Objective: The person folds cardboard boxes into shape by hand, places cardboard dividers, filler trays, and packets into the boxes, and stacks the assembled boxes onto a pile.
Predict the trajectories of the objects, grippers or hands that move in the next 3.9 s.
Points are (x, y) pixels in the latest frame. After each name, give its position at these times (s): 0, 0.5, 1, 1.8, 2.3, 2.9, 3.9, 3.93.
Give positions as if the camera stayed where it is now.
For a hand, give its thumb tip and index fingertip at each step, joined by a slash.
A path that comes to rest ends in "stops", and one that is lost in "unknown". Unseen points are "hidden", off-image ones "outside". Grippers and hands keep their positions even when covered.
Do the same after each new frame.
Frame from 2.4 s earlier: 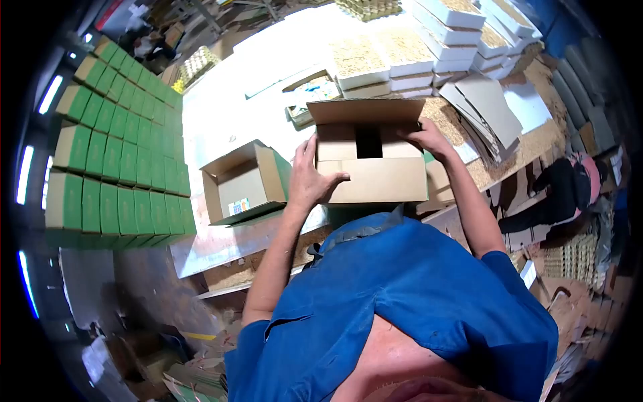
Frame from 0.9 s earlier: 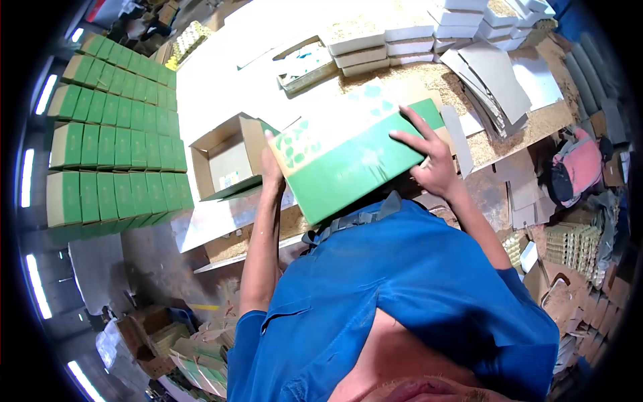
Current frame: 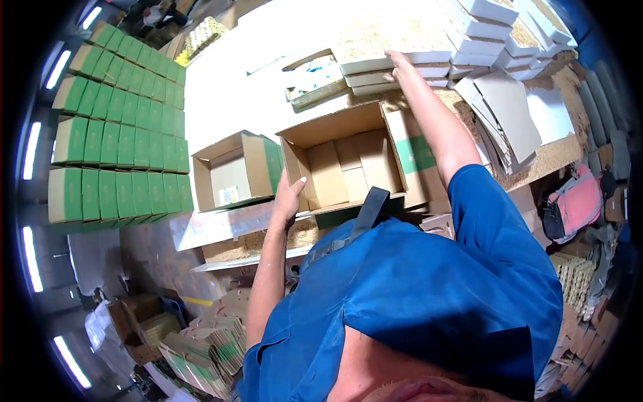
green and brown cardboard box: (344, 164) (350, 162) (352, 155) (358, 192) (360, 194) (350, 166) (351, 174) (351, 174)
white foam tray with filler: (364, 43) (371, 62) (371, 61) (360, 149) (339, 150) (363, 170) (350, 164) (350, 164)
left hand: (303, 179)/(294, 160) (302, 179)/(293, 159) (302, 176)/(291, 153) (294, 165)/(297, 153) (273, 168)/(297, 161) (355, 190)/(360, 151) (283, 85)/(284, 77) (281, 85)/(279, 79)
right hand: (378, 49)/(386, 53) (401, 75)/(408, 82) (399, 62)/(397, 66) (409, 111)/(402, 105) (358, 112)/(362, 105) (374, 126)/(369, 112) (452, 161)/(460, 159) (453, 161)/(460, 158)

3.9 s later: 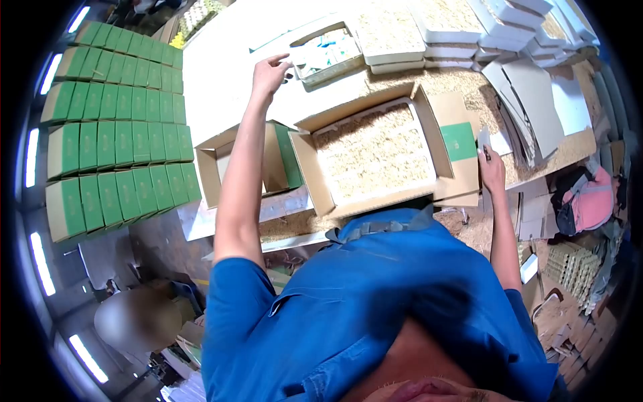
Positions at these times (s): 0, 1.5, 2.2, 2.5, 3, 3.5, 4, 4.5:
green and brown cardboard box: (369, 152) (369, 152) (374, 145) (371, 143) (371, 142) (368, 144) (375, 150) (312, 124)
cardboard divider sheet: (492, 142) (378, 151) (385, 164) (381, 157) (399, 168) hidden hidden hidden
small blue and white packet: hidden (288, 91) (362, 143) (373, 134) (222, 166) stops
left hand: (292, 65)/(289, 57) (270, 137)/(273, 134) (359, 160)/(369, 133) (380, 171)/(402, 150) (372, 165)/(389, 138) (347, 174)/(321, 143) (321, 179)/(310, 152) (200, 181)/(206, 173)
right hand: (479, 151)/(486, 147) (324, 140)/(313, 134) (428, 137)/(430, 123) (424, 132)/(424, 121) (446, 122)/(427, 116) (397, 149)/(407, 128) (413, 150)/(409, 144) (353, 125)/(341, 124)

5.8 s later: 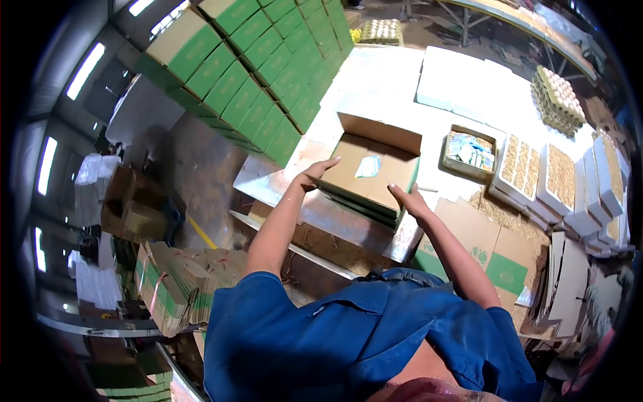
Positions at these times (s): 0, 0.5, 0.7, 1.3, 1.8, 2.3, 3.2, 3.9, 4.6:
green and brown cardboard box: (472, 251) (469, 254) (472, 257) (489, 254) (508, 267) (512, 277) (492, 256) (493, 269) (513, 273)
left hand: (337, 159)/(345, 169) (363, 233)/(369, 230) (421, 246)/(417, 235) (428, 249)/(429, 238) (456, 240)/(458, 242) (468, 274)/(470, 262) (469, 287)/(471, 248) (468, 244)/(478, 212) (503, 199)/(499, 192)
right hand: (391, 186)/(406, 184) (512, 274)/(525, 268) (511, 266)/(525, 261) (541, 264)/(549, 259) (566, 263)/(571, 264) (559, 277)/(572, 263) (518, 250)/(531, 236) (514, 275)/(510, 270) (530, 273)/(538, 268)

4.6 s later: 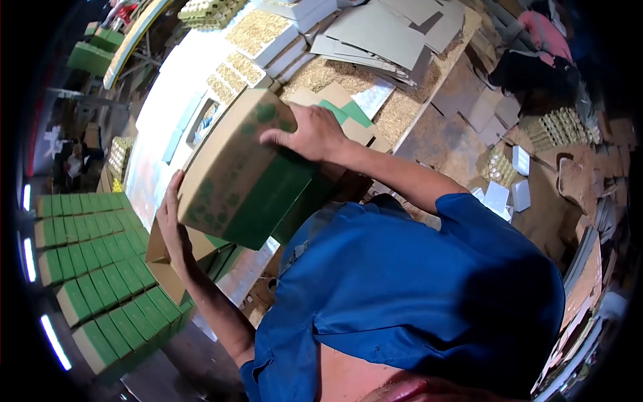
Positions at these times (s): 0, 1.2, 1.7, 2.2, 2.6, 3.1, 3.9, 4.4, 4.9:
green and brown cardboard box: (251, 171) (265, 174) (261, 172) (262, 175) (262, 175) (287, 208) (289, 208) (265, 181) (267, 174)
white foam tray with filler: (259, 34) (263, 35) (267, 42) (274, 51) (267, 72) (251, 157) (248, 163) (254, 168) (265, 169)
cardboard divider sheet: hidden hidden hidden hidden hidden hidden hidden (352, 42) (370, 36)
left hand: (169, 187)/(180, 173) (244, 204)/(233, 194) (241, 206)/(232, 197) (239, 205)/(232, 194) (239, 204)/(231, 190) (232, 206)/(234, 195) (223, 209)/(230, 198) (231, 208)/(241, 205) (232, 209)/(231, 200)
right hand: (266, 139)/(285, 110) (266, 43)/(276, 52) (267, 50)/(278, 55) (294, 49)/(298, 50) (313, 45)/(305, 48) (268, 120)/(268, 125) (269, 141)/(285, 147) (290, 149)/(285, 137) (364, 60)/(361, 40)

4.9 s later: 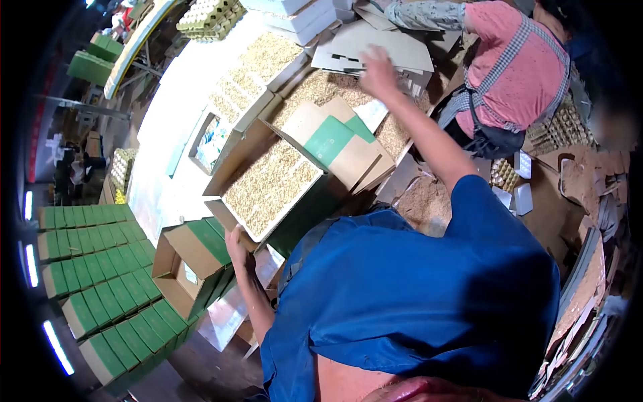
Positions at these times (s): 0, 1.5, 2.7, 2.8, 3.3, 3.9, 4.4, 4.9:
green and brown cardboard box: (271, 191) (260, 196) (260, 187) (257, 186) (255, 191) (232, 191) (252, 191) (266, 190)
cardboard divider sheet: (372, 48) (234, 213) (274, 184) stops
small blue and white packet: hidden hidden hidden hidden hidden (212, 144) (211, 146) (169, 281)
left hand: (237, 227)/(236, 217) (237, 227)/(241, 219) (270, 227)/(268, 200) (268, 226)/(265, 199) (238, 216)/(213, 208) (230, 217)/(207, 202) (232, 217)/(213, 206) (220, 217)/(225, 203)
right hand: (366, 74)/(362, 53) (247, 233)/(234, 235) (268, 154)/(255, 149) (276, 126)/(268, 123) (203, 132)/(202, 129) (203, 148)/(202, 145) (188, 147)/(203, 145) (238, 129)/(238, 117)

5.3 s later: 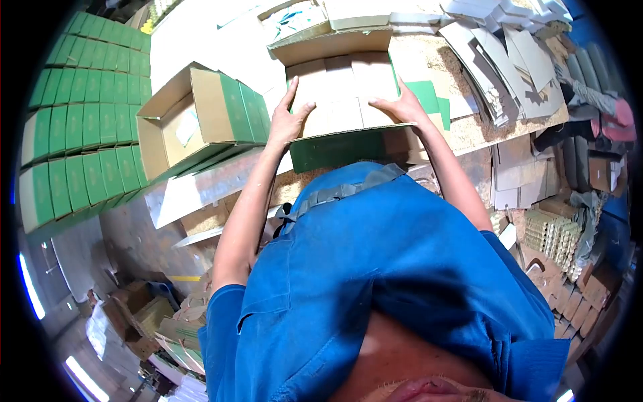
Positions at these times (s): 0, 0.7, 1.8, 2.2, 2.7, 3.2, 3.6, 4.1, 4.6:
green and brown cardboard box: (342, 98) (348, 103) (168, 131) (169, 121) stops
green and brown cardboard box: (420, 100) (420, 100) (420, 100) (420, 100) (420, 100) (362, 116) (380, 113) (394, 72) (397, 104)
left hand: (315, 103)/(296, 77) (266, 144)/(267, 125) (150, 171)/(159, 158) (146, 155)/(160, 149) (150, 188)/(155, 179) (292, 135)/(287, 127) (305, 137)/(295, 128) (286, 93)/(287, 85) (317, 115)/(325, 110)
right hand: (373, 97)/(388, 76) (399, 102)/(393, 101) (192, 115)/(214, 95) (189, 117)/(211, 97) (391, 93)/(405, 77) (422, 103)/(434, 89) (442, 91)/(448, 82) (490, 52)/(484, 45) (482, 51)/(493, 42)

